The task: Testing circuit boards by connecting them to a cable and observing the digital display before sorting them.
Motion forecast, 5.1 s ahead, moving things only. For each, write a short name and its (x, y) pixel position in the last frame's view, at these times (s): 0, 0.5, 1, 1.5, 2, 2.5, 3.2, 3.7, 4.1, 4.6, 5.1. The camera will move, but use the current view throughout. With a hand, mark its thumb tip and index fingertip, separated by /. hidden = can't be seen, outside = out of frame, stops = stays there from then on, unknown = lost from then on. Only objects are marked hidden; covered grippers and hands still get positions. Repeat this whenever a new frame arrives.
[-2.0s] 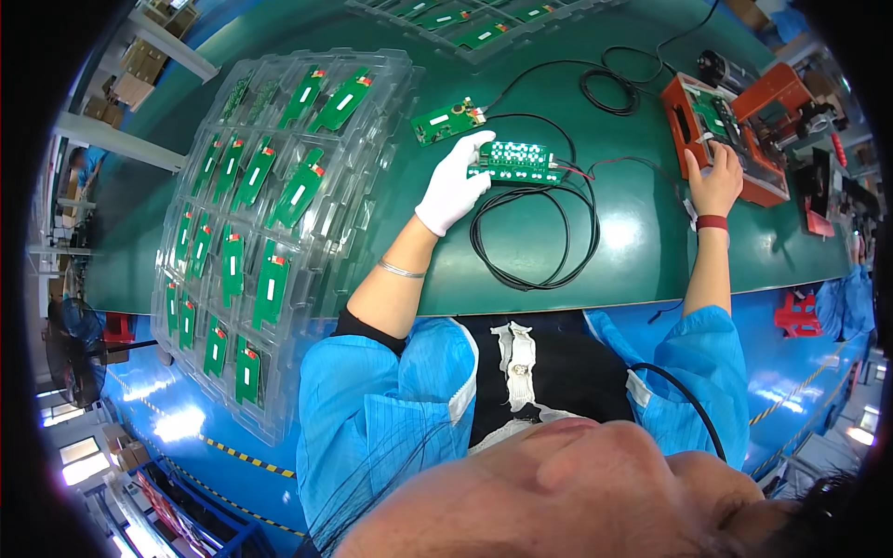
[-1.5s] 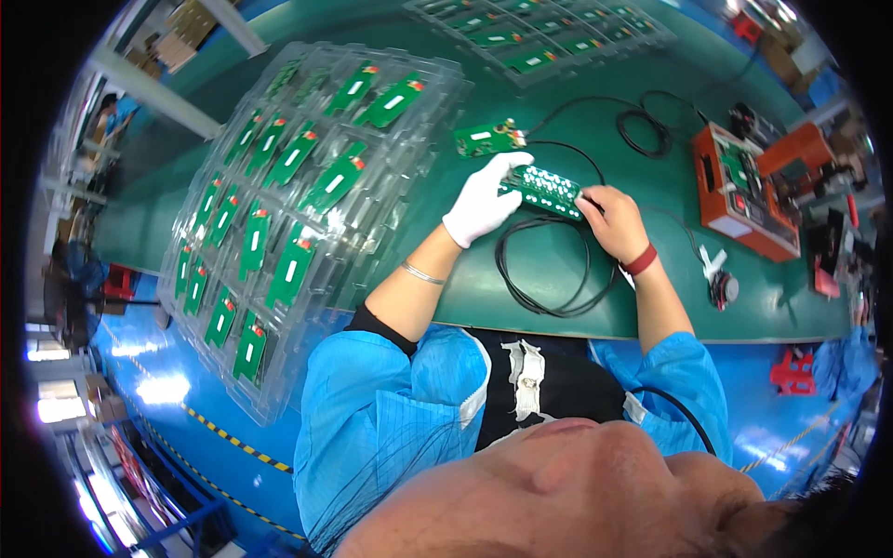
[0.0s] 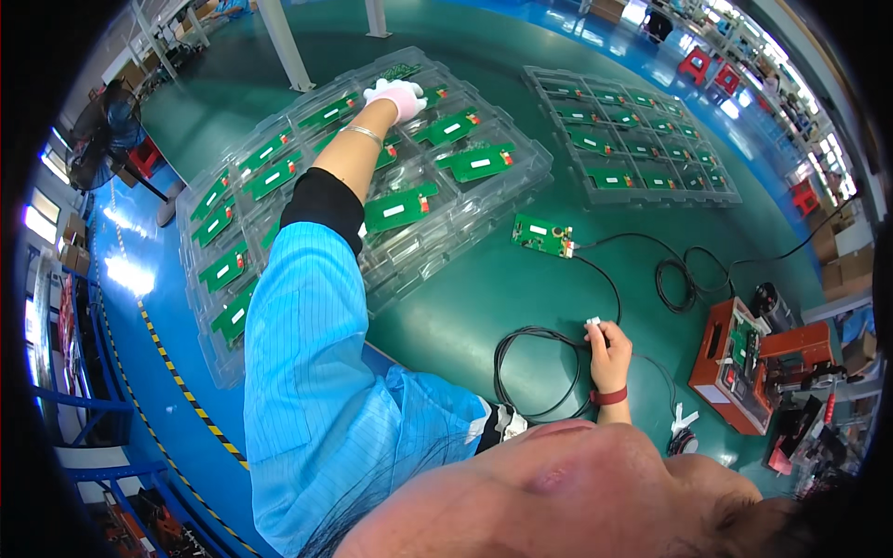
green LED display circuit board: (399, 73) (403, 71) (545, 123) (590, 305) (578, 316) (576, 315) (578, 320) (581, 322) (582, 326) (585, 326) (586, 317)
left hand: (416, 104)/(416, 98) (388, 88)/(389, 79) (506, 134)/(536, 99) (552, 289)/(601, 279) (536, 297)/(579, 288) (537, 297)/(579, 289) (535, 302)/(580, 293) (536, 302)/(579, 294) (543, 303)/(581, 300) (540, 305)/(578, 298) (536, 297)/(578, 286)
right hand: (590, 329)/(588, 333) (588, 337)/(586, 338) (590, 329)/(587, 333) (597, 322)/(594, 323) (589, 323)/(590, 332) (586, 326)/(589, 336) (585, 326)/(584, 338) (591, 326)/(583, 324) (587, 332)/(582, 334) (586, 328)/(584, 327) (704, 359)/(725, 357)

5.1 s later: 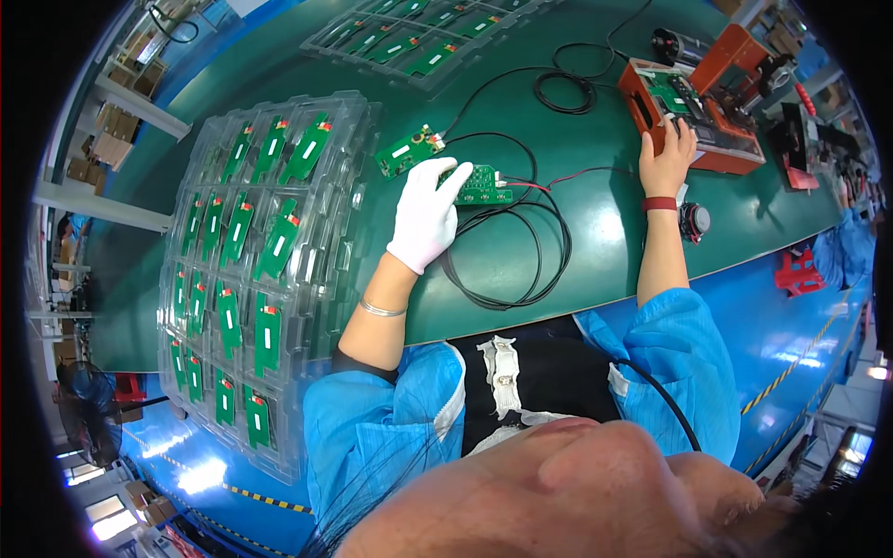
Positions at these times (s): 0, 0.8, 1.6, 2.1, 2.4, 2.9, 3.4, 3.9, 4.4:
left hand: (444, 204)/(466, 165) (445, 203)/(459, 155) (423, 180)/(431, 170) (430, 183)/(435, 168) stops
right hand: (649, 131)/(666, 116) (515, 174)/(504, 169) unknown

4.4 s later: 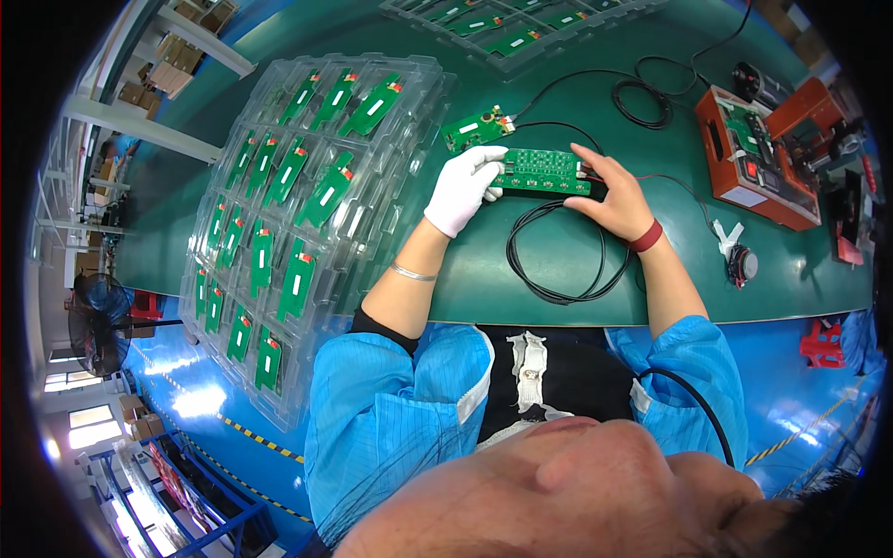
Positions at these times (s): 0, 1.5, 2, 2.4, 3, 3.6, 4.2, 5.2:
left hand: (494, 168)/(504, 156) (510, 197)/(516, 145) (513, 193)/(517, 149) (510, 191)/(515, 147) (506, 187)/(515, 144) (506, 188)/(515, 146) (516, 189)/(515, 143) (525, 194)/(527, 144)

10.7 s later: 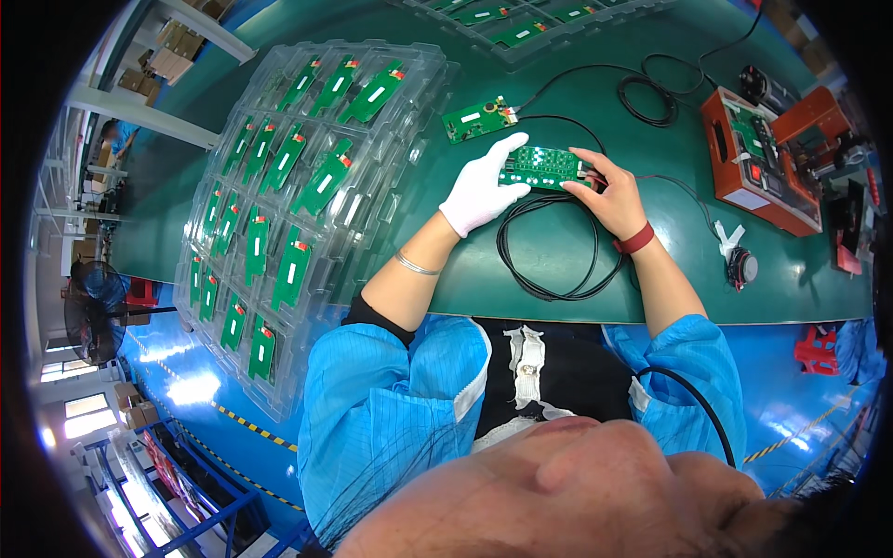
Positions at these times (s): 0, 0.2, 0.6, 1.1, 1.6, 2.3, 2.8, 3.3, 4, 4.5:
left hand: (520, 193)/(521, 141) (520, 194)/(521, 141) (519, 193)/(521, 140) (521, 195)/(522, 140) (521, 194)/(523, 140) (520, 193)/(522, 140) (504, 189)/(523, 145) stops
right hand: (572, 188)/(574, 156) (572, 189)/(574, 155) (572, 189)/(574, 155) (574, 188)/(574, 155) (574, 187)/(573, 154) (581, 190)/(573, 155) (590, 185)/(575, 151) (589, 185)/(574, 151) (577, 186)/(576, 146) (572, 187)/(577, 150)

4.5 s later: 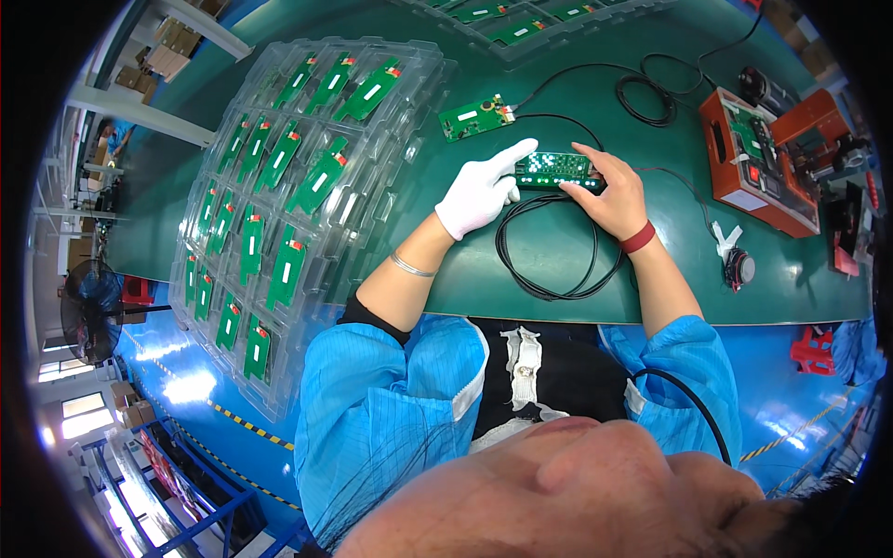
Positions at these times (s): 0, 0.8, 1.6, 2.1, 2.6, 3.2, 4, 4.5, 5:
green LED display circuit board: (554, 170) (543, 166) (544, 165) (543, 167) (541, 167) (544, 165) (532, 175) (491, 8) (259, 82)
left hand: (503, 188)/(527, 143) (505, 190)/(523, 139) (503, 188)/(521, 141) (503, 187)/(520, 141) (502, 190)/(517, 142) (509, 188)/(524, 143) (504, 152)/(512, 149) (482, 23)/(470, 4) (258, 83)/(253, 81)
right hand: (568, 186)/(573, 148) (595, 164)/(592, 142) (728, 268)/(748, 245) (727, 266)/(746, 249) (726, 196)/(749, 176) (716, 154)/(737, 143) (569, 187)/(576, 191) (590, 168)/(589, 176) (587, 174)/(587, 186)

